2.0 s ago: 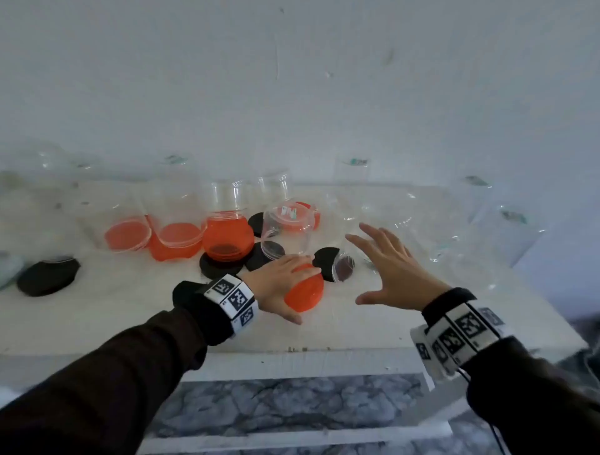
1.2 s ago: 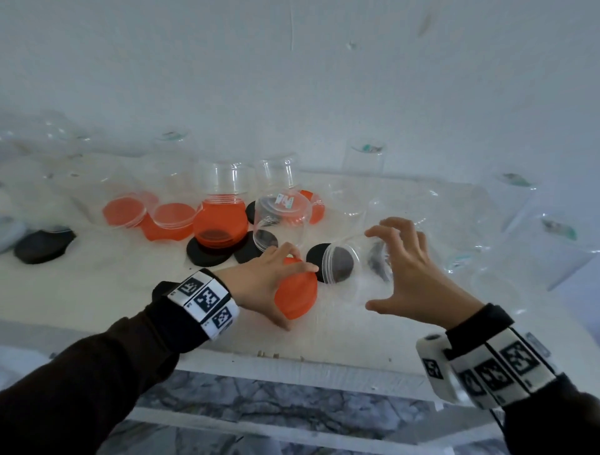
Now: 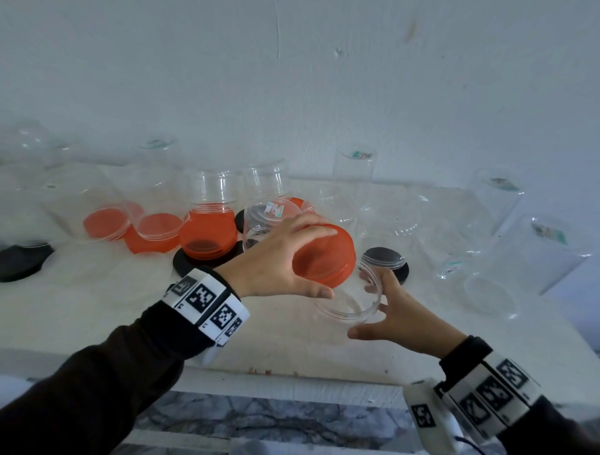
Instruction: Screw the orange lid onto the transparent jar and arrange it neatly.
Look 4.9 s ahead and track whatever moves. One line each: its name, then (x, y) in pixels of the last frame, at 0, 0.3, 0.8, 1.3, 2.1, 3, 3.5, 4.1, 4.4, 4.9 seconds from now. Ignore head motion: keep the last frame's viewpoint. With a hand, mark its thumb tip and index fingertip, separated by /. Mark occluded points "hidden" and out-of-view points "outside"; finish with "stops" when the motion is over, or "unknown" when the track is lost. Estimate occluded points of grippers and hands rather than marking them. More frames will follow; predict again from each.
orange screw lid: (324, 256) (347, 277) (353, 287) (335, 289) (334, 289) (335, 291) (335, 290) (339, 293) (340, 294) (343, 297)
transparent plastic jar: (350, 298) (347, 304) (346, 313) (336, 318) (336, 318) (337, 321) (339, 322) (342, 325) stops
left hand: (335, 297)/(339, 230) (350, 315)/(364, 251) (351, 331)/(370, 252) (326, 326)/(335, 259) (325, 323)/(339, 262) (324, 327)/(339, 265) (328, 330)/(339, 264) (328, 328)/(343, 266) (332, 334)/(345, 267) (326, 330)/(343, 271)
right hand: (346, 334)/(359, 267) (343, 334)/(356, 272) (343, 338)/(357, 265) (342, 322)/(304, 251) (335, 324)/(301, 256) (335, 328)/(304, 260) (317, 318)/(327, 257) (322, 328)/(311, 260) (321, 325)/(311, 260) (339, 339)/(305, 265)

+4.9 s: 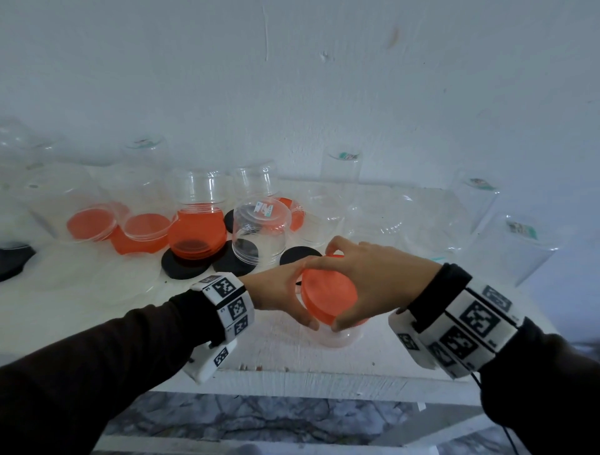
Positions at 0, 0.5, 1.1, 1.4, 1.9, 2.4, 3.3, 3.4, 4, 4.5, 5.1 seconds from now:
orange screw lid: (332, 292) (331, 293) (322, 163) (297, 126) (290, 135) (282, 149) (291, 164) stops
transparent plastic jar: (333, 324) (332, 323) (291, 177) (277, 145) (283, 154) (283, 173) (290, 188) stops
orange screw lid: (197, 236) (197, 236) (197, 236) (197, 236) (197, 236) (197, 236) (197, 236) (197, 236) (197, 236) (206, 239) (216, 239)
transparent plastic jar: (261, 231) (261, 231) (261, 231) (261, 231) (261, 231) (261, 231) (261, 231) (261, 231) (261, 231) (258, 232) (277, 249)
left hand: (316, 325)/(332, 268) (320, 328)/(335, 267) (246, 169)/(244, 149) (226, 174)/(222, 154) (219, 180)/(221, 157) (215, 180)/(219, 158) (215, 180)/(220, 160) (215, 180)/(219, 159) (215, 214)/(225, 199) (200, 263)/(230, 216) (212, 268)/(239, 213)
right hand: (328, 332)/(295, 262) (319, 324)/(305, 257) (307, 205)/(310, 111) (281, 156)/(292, 91) (279, 152)/(287, 109) (275, 163)/(273, 129) (277, 164)/(275, 139) (271, 154)/(274, 130) (250, 234)/(229, 183) (263, 253)/(230, 197) (280, 276)/(264, 208)

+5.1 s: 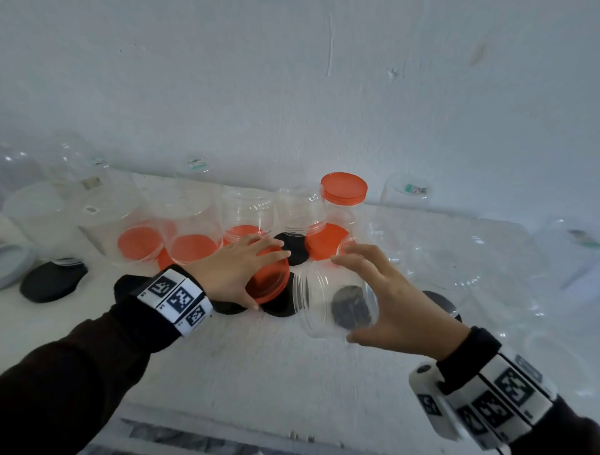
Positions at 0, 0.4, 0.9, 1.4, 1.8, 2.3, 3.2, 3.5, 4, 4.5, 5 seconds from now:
orange screw lid: (265, 275) (284, 279) (348, 312) (407, 347) (410, 356) (396, 348) (392, 358) (393, 360) (391, 362) (396, 366) (398, 371)
transparent plastic jar: (336, 299) (361, 336) (390, 345) (394, 366) (395, 379) (393, 388) (381, 381) (382, 383) (384, 388) (387, 392) (390, 398)
left hand: (260, 307)/(290, 248) (289, 313)/(303, 240) (359, 359)/(359, 272) (418, 402)/(420, 308) (417, 411)/(427, 321) (381, 400)/(394, 289) (371, 391)/(380, 310) (368, 387)/(380, 310) (369, 393)/(380, 312) (371, 391)/(385, 314) (370, 395)/(386, 316)
right hand: (342, 338)/(328, 257) (370, 393)/(369, 295) (393, 396)/(404, 310) (403, 400)/(406, 323) (402, 404)/(402, 323) (422, 401)/(421, 294) (414, 396)/(348, 325) (414, 397)/(349, 328) (392, 408)/(347, 316) (407, 416)/(350, 332) (383, 412)/(352, 318)

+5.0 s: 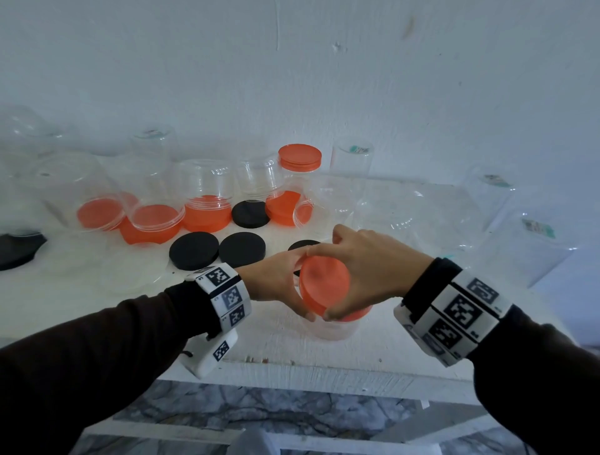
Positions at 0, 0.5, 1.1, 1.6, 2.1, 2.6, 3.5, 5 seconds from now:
orange screw lid: (332, 286) (331, 287) (314, 270) (277, 128) (239, 105) (230, 132) (225, 148) (225, 148)
transparent plastic jar: (331, 316) (328, 316) (300, 277) (254, 143) (226, 124) (228, 155) (227, 175) (227, 175)
transparent plastic jar: (325, 206) (325, 206) (325, 206) (325, 206) (325, 206) (325, 206) (325, 206) (334, 192)
left hand: (316, 318)/(331, 256) (313, 321)/(331, 260) (297, 301)/(316, 242) (171, 150)/(171, 137) (168, 156)/(170, 159) (169, 158)/(171, 157) (170, 158)/(171, 157) (277, 200)/(287, 187)
right hand: (319, 319)/(296, 251) (327, 330)/(298, 263) (312, 314)/(284, 234) (259, 160)/(271, 89) (224, 125)/(231, 77) (225, 153)/(214, 122) (225, 140)/(209, 115) (341, 210)/(326, 154)

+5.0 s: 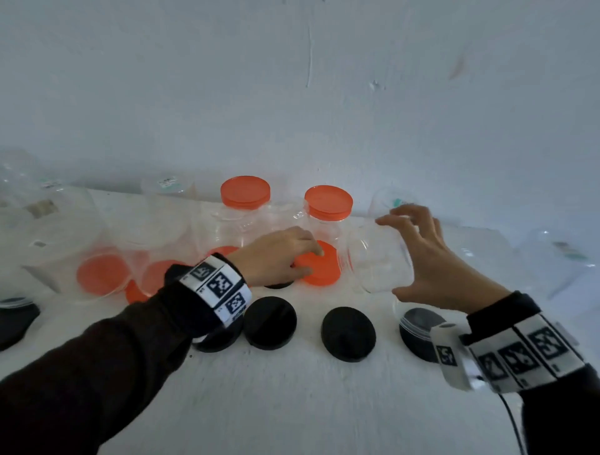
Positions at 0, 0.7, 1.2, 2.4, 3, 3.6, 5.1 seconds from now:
orange screw lid: (318, 264) (323, 267) (337, 259) (312, 310) (341, 341) (338, 345) (331, 352)
transparent plastic jar: (377, 256) (424, 252) (416, 267) (351, 363) (341, 381) (343, 398) (335, 391)
left hand: (314, 268)/(323, 251) (306, 283)/(345, 256) (336, 290)/(355, 241) (344, 382)/(336, 290) (379, 439)/(365, 326) (352, 441)/(346, 308) (328, 419)/(337, 341)
right hand: (394, 287)/(376, 222) (424, 301)/(449, 217) (408, 316)/(445, 242) (369, 434)/(375, 335) (356, 428)/(362, 354) (371, 438)/(368, 323) (325, 427)/(312, 327)

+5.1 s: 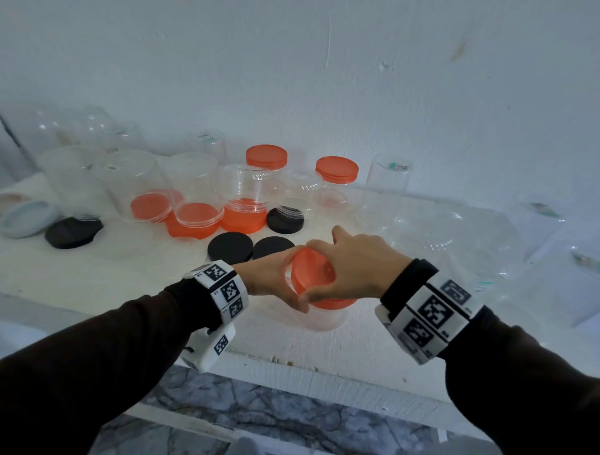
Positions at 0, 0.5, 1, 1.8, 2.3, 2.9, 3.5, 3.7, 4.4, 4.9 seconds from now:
orange screw lid: (321, 278) (323, 278) (323, 279) (321, 279) (322, 279) (321, 278) (320, 277) (317, 228) (311, 122) (305, 133)
transparent plastic jar: (320, 306) (321, 306) (321, 306) (320, 306) (321, 306) (320, 306) (318, 304) (304, 244) (292, 132) (292, 149)
left hand: (307, 310)/(323, 258) (309, 309)/(322, 256) (309, 309)/(321, 257) (311, 311)/(322, 257) (309, 310)/(323, 259) (310, 311)/(324, 261) (310, 309)/(325, 252) (303, 259)/(306, 195) (222, 157)/(216, 132) (219, 156)/(220, 143)
right hand: (301, 300)/(303, 241) (301, 295)/(299, 242) (309, 299)/(291, 243) (298, 297)/(303, 241) (304, 303)/(295, 245) (323, 314)/(286, 252) (307, 302)/(296, 240) (306, 258)/(300, 187) (294, 139)/(321, 97) (294, 149)/(309, 110)

